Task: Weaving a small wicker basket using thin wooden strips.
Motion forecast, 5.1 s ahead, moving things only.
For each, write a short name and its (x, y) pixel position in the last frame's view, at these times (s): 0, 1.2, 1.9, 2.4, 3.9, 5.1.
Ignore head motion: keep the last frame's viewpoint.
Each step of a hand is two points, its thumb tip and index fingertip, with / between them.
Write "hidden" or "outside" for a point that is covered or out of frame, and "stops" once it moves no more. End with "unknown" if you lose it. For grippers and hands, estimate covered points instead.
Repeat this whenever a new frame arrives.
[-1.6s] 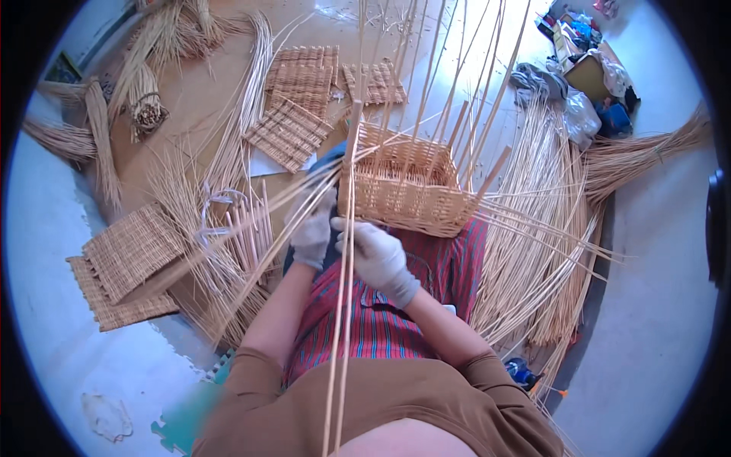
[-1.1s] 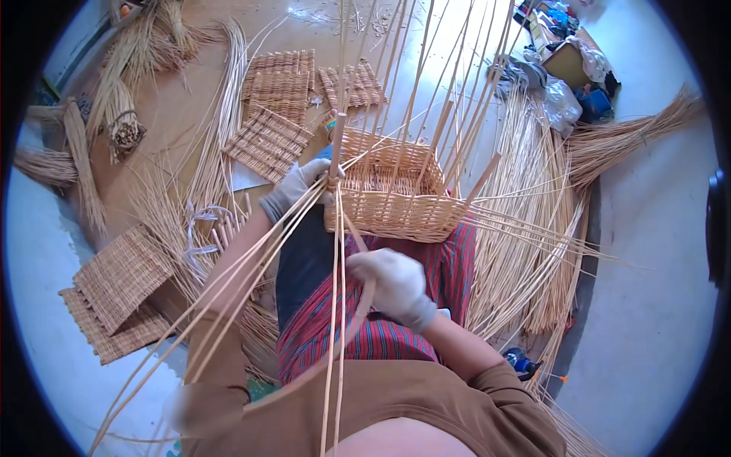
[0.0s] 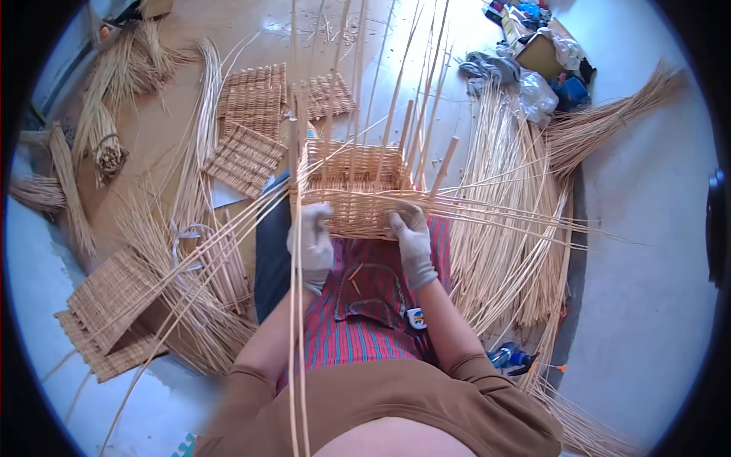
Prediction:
thin wicker strip: (428, 208) (443, 201) (365, 219) (497, 181) hidden hidden
thin wicker strip: (291, 337) (291, 337) (291, 337) (291, 337) (384, 135) hidden
left hand: (324, 203)/(312, 182) (398, 186)/(387, 179) (408, 194)/(414, 172) (444, 163)/(431, 131) (313, 216)/(330, 186) (289, 218)/(292, 192)
right hand: (394, 213)/(399, 203) (445, 138)/(462, 115) (422, 183)/(431, 160) (417, 177)/(429, 181) (377, 137)/(383, 110) (283, 272)/(276, 257)

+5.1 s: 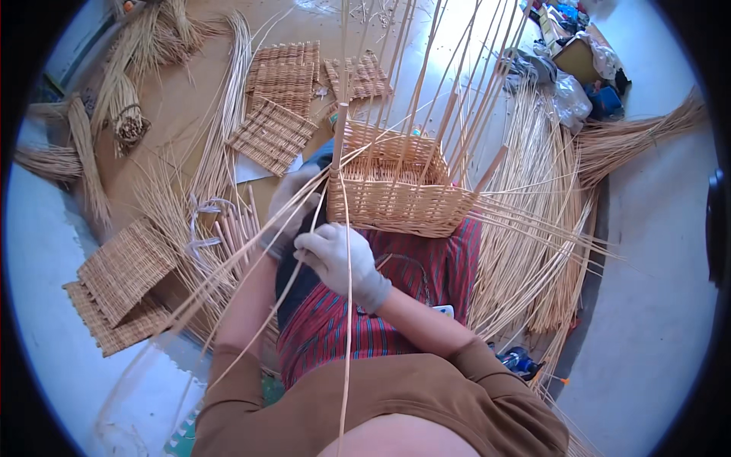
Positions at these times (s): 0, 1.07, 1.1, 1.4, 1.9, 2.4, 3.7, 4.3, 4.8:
white tape measure: (443, 312) (443, 312) (443, 312) (443, 312) (443, 312) (430, 305) (529, 160) (449, 274) hidden
thin wicker strip: (286, 291) (456, 196) (458, 196) (448, 183) (475, 195) hidden hidden hidden hidden
left hand: (319, 203)/(324, 175) (337, 178)/(324, 166) (337, 182)/(326, 171) (392, 173)/(384, 178) (429, 201)/(449, 173) (412, 271)/(419, 260) (320, 109)/(327, 100) (306, 175)/(308, 169) (323, 200)/(317, 171)
right hand: (308, 258)/(303, 243) (447, 195)/(444, 190) (446, 196)/(444, 192) (435, 163)/(444, 144) (486, 161)/(502, 144) (419, 309)/(428, 292) (504, 151)/(515, 156) (436, 271)/(442, 260) (346, 105)/(367, 117)

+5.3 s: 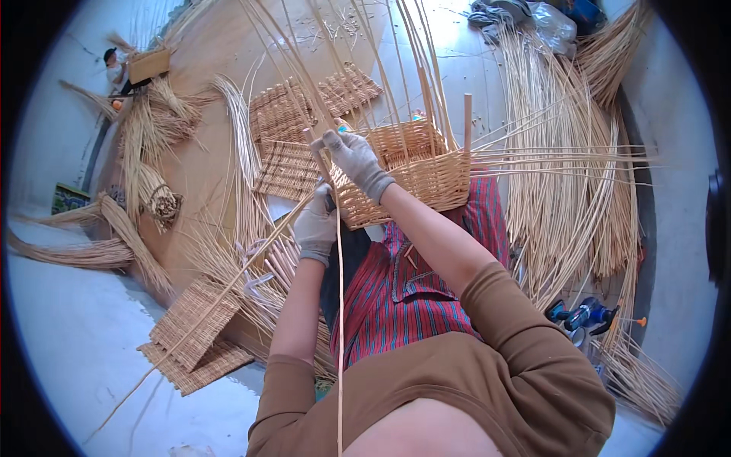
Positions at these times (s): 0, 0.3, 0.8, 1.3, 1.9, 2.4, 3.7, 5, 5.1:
thin wicker strip: hidden (370, 177) (393, 149) (450, 152) hidden hidden hidden hidden hidden
thin wicker strip: hidden hidden hidden hidden hidden (313, 295) (332, 120) (355, 87) (352, 89)
left hand: (342, 214)/(325, 191) (343, 213)/(326, 192) (363, 175)/(362, 173) (415, 185)/(419, 147) (330, 198)/(324, 194) (333, 214)/(333, 206) (354, 175)/(343, 168) (357, 172)/(349, 175) (356, 170)/(348, 175)
right hand: (322, 136)/(319, 144) (385, 156)/(383, 145) (394, 134)/(395, 116) (431, 117)/(431, 92) (367, 232)/(356, 220) (330, 257)/(325, 247) (357, 131)/(325, 100) (344, 70)/(335, 26) (336, 77)/(350, 31)

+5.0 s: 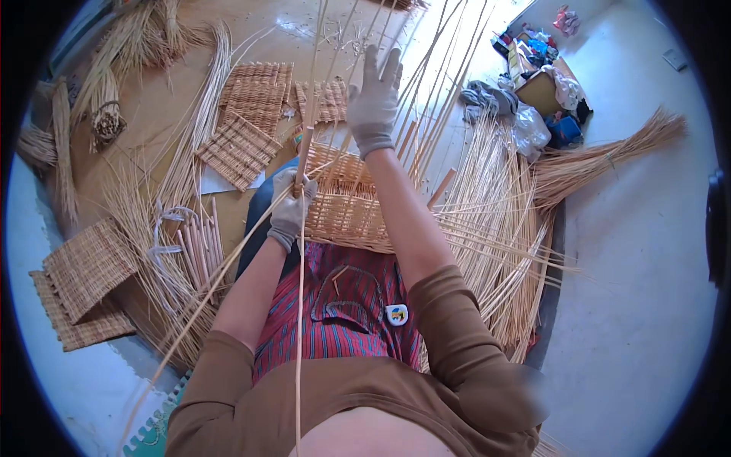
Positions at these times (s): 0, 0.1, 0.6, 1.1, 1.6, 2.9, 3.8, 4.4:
wicker basket: (352, 200) (348, 200) (348, 197) (349, 200) (351, 199) (384, 173) (383, 183) (347, 205)
thin wicker strip: (360, 109) (356, 109) (393, 205) (397, 206) (375, 167) hidden hidden hidden
left hand: (315, 183)/(306, 183) (314, 182)/(305, 183) (317, 186)/(304, 183) (309, 184)/(294, 180) (347, 187)/(336, 189) (329, 127)/(331, 147) (361, 163)/(360, 196) (258, 184)/(267, 183)
right hand: (358, 88)/(382, 48) (349, 91)/(389, 60) (389, 187)/(393, 174) (390, 201)/(386, 198) (384, 148)/(389, 133) (485, 138)/(472, 153) (485, 121)/(473, 134) (416, 151)/(415, 164)

